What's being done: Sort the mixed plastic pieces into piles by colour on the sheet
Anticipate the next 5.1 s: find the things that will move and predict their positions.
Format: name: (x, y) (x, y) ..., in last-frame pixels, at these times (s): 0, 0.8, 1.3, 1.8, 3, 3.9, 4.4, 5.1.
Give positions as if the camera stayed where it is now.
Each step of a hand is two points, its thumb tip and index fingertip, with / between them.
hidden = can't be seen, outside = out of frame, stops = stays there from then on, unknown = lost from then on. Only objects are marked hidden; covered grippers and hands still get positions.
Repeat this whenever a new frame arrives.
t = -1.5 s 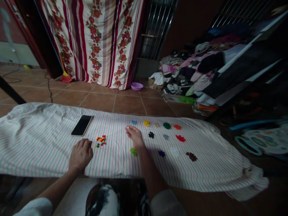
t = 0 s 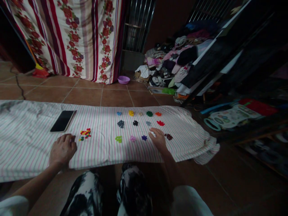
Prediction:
right hand: (151, 133)/(150, 131) (152, 133)/(149, 132) (152, 132)/(151, 129) (124, 128)/(124, 121) (114, 125)/(116, 122) (122, 127)/(119, 122) (120, 128)/(119, 121) (115, 125)/(114, 124)

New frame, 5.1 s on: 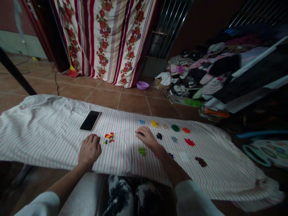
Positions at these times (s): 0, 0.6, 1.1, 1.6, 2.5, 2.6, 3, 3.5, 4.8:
right hand: (137, 134)/(136, 133) (157, 138)/(157, 132) (154, 138)/(152, 134) (154, 138)/(152, 134) (151, 136)/(150, 134) (152, 136)/(151, 135) (153, 136)/(151, 134) (153, 136)/(151, 136) (152, 136)/(150, 137)

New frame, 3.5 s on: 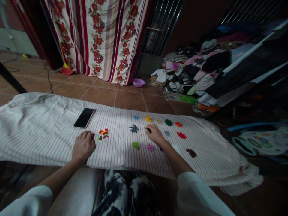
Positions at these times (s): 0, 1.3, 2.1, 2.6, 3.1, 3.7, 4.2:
right hand: (147, 131)/(146, 131) (146, 131)/(145, 132) (133, 147)/(131, 145) (131, 147)/(129, 144) (150, 147)/(149, 144) (147, 150)/(143, 146) (147, 149)/(143, 149)

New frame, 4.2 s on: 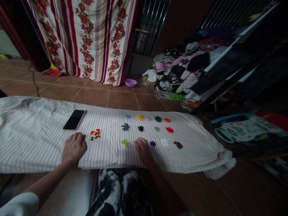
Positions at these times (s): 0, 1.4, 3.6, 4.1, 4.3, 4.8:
right hand: (137, 144)/(134, 143) (153, 144)/(150, 143) (174, 141)/(172, 142) (186, 142)/(183, 141) (180, 150)/(178, 150) (178, 149)/(175, 146)

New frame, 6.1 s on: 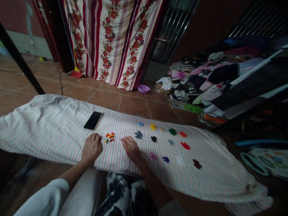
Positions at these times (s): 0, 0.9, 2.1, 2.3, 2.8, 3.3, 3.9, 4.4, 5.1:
small red plastic piece: hidden (113, 132) (154, 134) (172, 141) (190, 148) (187, 146) hidden hidden hidden
right hand: (126, 143)/(122, 142) (115, 135)/(112, 134) (155, 135)/(152, 135) (175, 140)/(173, 139) (192, 149)/(188, 146) (188, 146)/(186, 146) (184, 145)/(187, 142) (183, 145)/(179, 144) (147, 133)/(144, 131)

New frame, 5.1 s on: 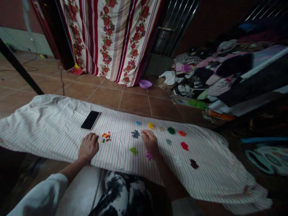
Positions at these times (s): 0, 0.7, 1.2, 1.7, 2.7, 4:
small red plastic piece: hidden hidden hidden (105, 133) (107, 131) (168, 140)
right hand: (144, 134)/(141, 132) (108, 135)/(105, 135) (108, 134)/(106, 134) (106, 133)/(105, 135) (108, 132)/(108, 131) (171, 141)/(169, 139)

